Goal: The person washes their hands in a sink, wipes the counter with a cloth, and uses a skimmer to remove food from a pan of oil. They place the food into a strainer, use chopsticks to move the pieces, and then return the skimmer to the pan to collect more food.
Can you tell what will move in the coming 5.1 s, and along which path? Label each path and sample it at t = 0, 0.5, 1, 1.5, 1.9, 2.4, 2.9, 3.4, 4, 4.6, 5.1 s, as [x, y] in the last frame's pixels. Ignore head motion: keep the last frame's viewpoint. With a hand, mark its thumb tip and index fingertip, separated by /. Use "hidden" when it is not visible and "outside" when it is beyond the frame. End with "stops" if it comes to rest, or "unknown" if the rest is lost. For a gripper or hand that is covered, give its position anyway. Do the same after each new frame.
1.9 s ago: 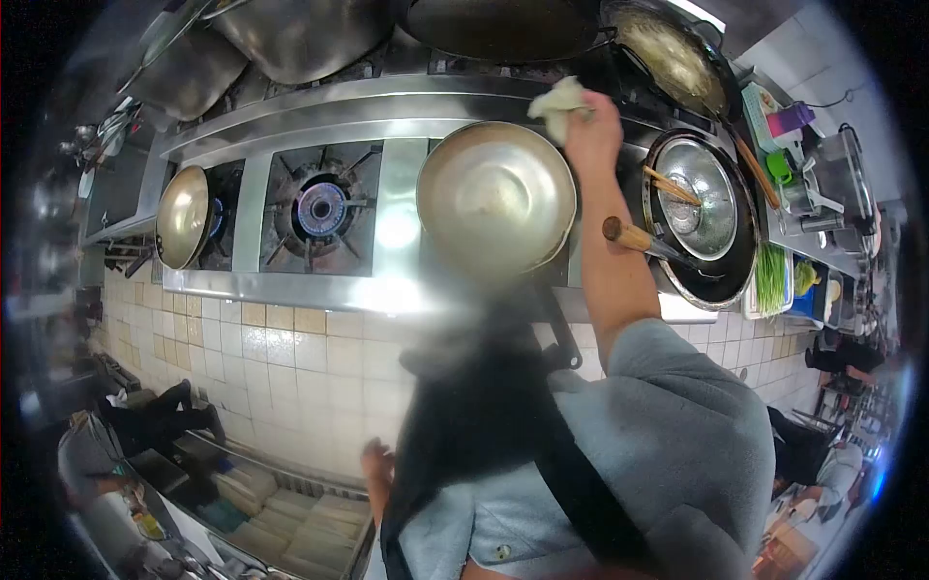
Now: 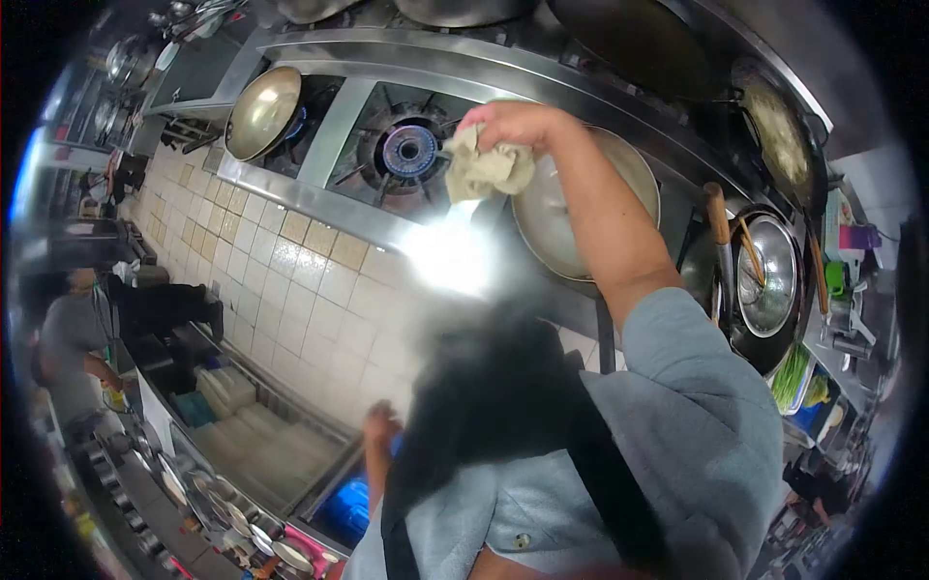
pale yellow cloth: [483, 164] [547, 225] [599, 282] [639, 333] [645, 311] stops
left hand: [390, 404]/[387, 400] [383, 417]/[380, 404] [343, 356]/[342, 345] [419, 399]/[421, 396] [443, 398]/[437, 385] [440, 439]/[438, 432] [457, 446]/[455, 439] [509, 430]/[504, 415] [525, 423]/[518, 414] [517, 432]/[517, 428] [519, 432]/[520, 428]
right hand: [484, 147]/[459, 137] [461, 248]/[459, 245] [538, 330]/[535, 319] [662, 358]/[670, 336] [656, 390]/[656, 385] [614, 470]/[613, 470] [646, 433]/[643, 436] [662, 427]/[659, 427] [664, 423]/[663, 424] [666, 419]/[665, 421] [667, 416]/[665, 415]

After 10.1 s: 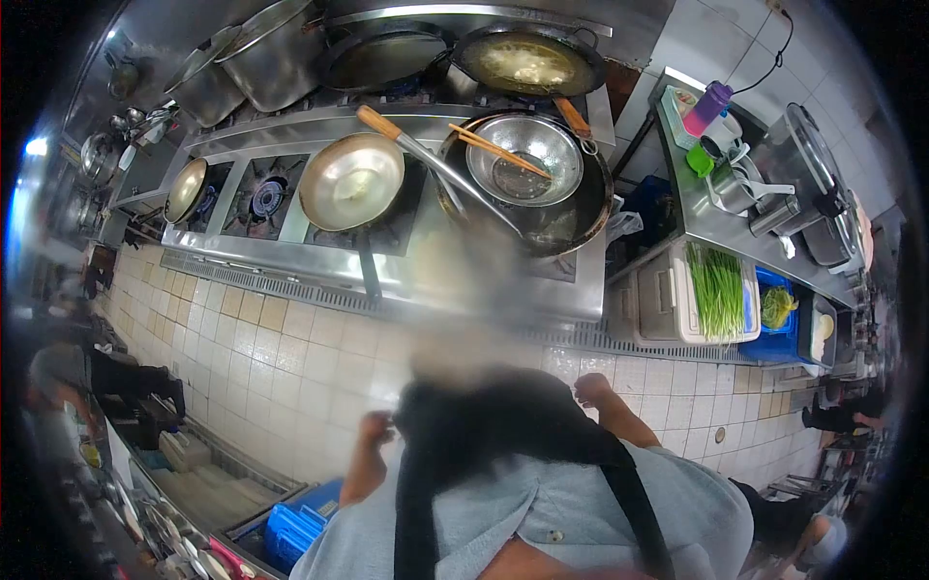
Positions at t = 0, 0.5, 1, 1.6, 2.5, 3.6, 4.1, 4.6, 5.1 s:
mesh skimmer with wooden handle: [562, 103] [562, 103] [562, 103] [562, 103] [562, 103] [581, 90] [601, 87] [560, 100] [578, 91]
right hand: [573, 387]/[572, 390] [574, 388]/[574, 391] [575, 384]/[575, 389] [574, 385]/[577, 391] [605, 204]/[595, 203] [576, 130]/[580, 128] [594, 135]/[599, 133] [565, 132]/[567, 134] [579, 150]/[578, 135]

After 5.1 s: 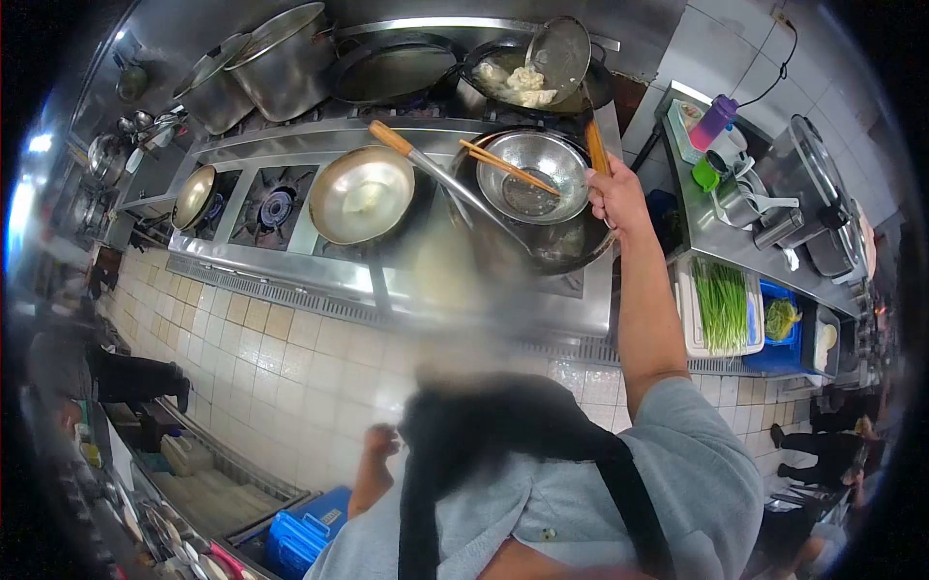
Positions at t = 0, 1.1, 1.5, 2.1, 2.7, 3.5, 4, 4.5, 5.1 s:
mesh skimmer with wooden handle: [586, 107] [563, 117] [554, 118] [575, 113] [609, 102] [565, 119] [565, 123] [558, 116] [558, 116]
right hand: [589, 170]/[588, 154] [568, 136]/[569, 141] [570, 126]/[569, 132] [576, 147]/[579, 149] [597, 150]/[600, 142] [578, 135]/[577, 140] [580, 135]/[573, 138] [615, 172]/[587, 174] [544, 349]/[543, 359]

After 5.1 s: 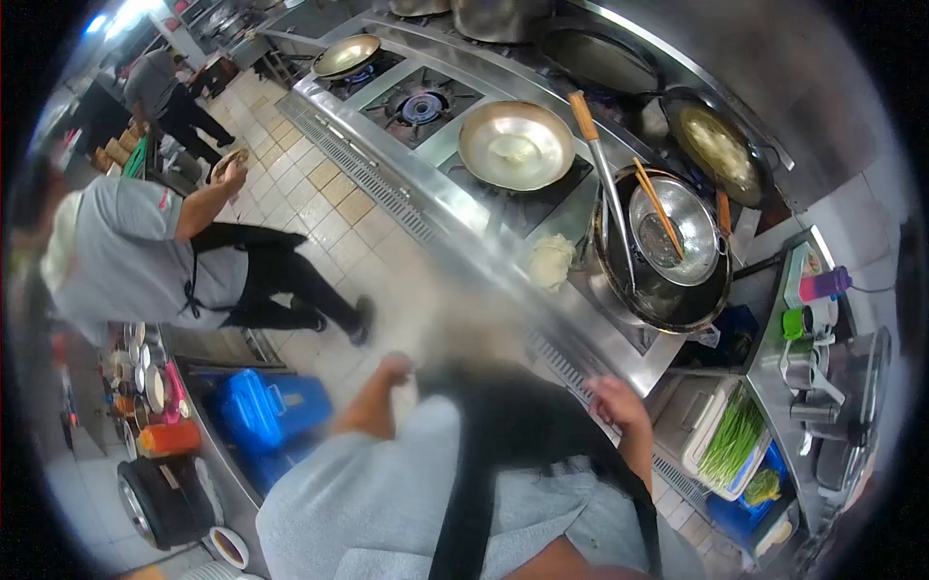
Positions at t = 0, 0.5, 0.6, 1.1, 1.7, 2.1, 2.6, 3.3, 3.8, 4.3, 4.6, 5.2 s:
mesh skimmer with wooden handle: [721, 193] [721, 193] [721, 193] [721, 193] [721, 193] [721, 193] [721, 193] [732, 198] stops
left hand: [413, 362]/[410, 354] [399, 379]/[399, 372] [396, 376]/[395, 371] [350, 419]/[352, 411] [351, 415]/[355, 408] [384, 381]/[388, 377] [400, 377]/[401, 361] [394, 376]/[392, 373] [402, 374]/[401, 370] [400, 377]/[395, 376] [400, 377]/[405, 372] [405, 374]/[408, 371]
right hand: [595, 379]/[588, 387] [593, 452]/[598, 449] [587, 451]/[592, 451] [538, 444]/[537, 447] [534, 455]/[535, 457] [590, 385]/[584, 389] [749, 254]/[724, 244] [735, 215]/[730, 215] [736, 217]/[732, 216] [732, 230]/[727, 234] [729, 242]/[728, 242] [729, 239]/[726, 239]

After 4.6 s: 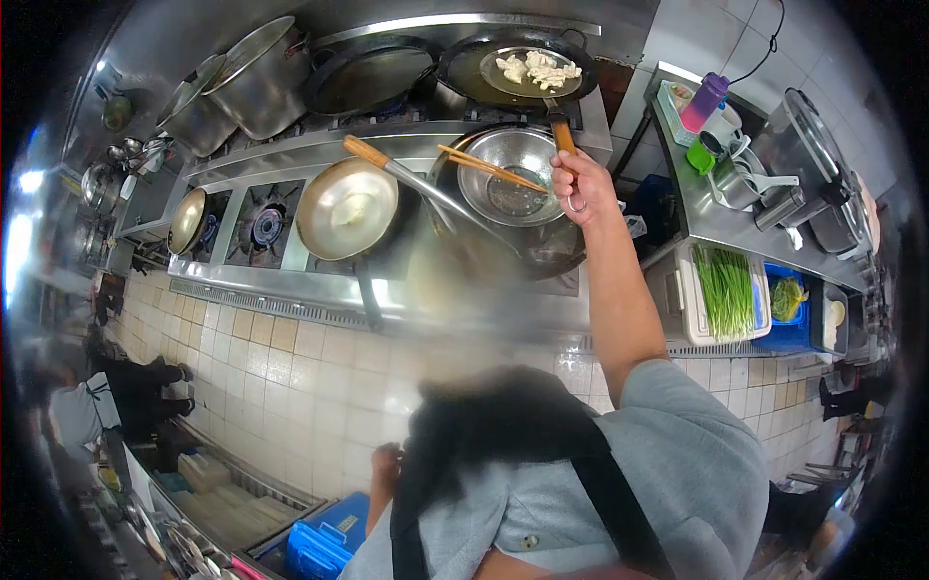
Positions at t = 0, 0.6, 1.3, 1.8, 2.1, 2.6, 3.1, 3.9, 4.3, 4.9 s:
mesh skimmer with wooden handle: [555, 112] [549, 107] [561, 111] [561, 96] [545, 108] [561, 136] [579, 250] [574, 230] stops
wooden chopstick: [493, 165] [493, 165] [493, 165] [493, 165] [493, 165] [497, 176] [388, 190] [476, 181] [560, 115] [546, 125]
wooden chopstick: [492, 170] [492, 170] [492, 170] [492, 170] [492, 170] [497, 179] [391, 192] [474, 183] [483, 170] [485, 151]
left hand: [400, 453]/[400, 447] [399, 450]/[401, 445] [389, 382]/[382, 373] [394, 293]/[392, 271] [438, 201]/[434, 171] [462, 166]/[463, 167] [357, 192]/[360, 184] [477, 185]/[474, 172] [490, 157]/[484, 152] [494, 135]/[491, 134]
right hand: [564, 150]/[564, 150] [563, 148]/[561, 150] [587, 160]/[583, 160] [580, 144]/[578, 145] [571, 165]/[564, 154] [603, 227]/[597, 204] [626, 357]/[619, 322] [500, 194]/[496, 175] [546, 121]/[552, 117] [537, 126]/[539, 122]

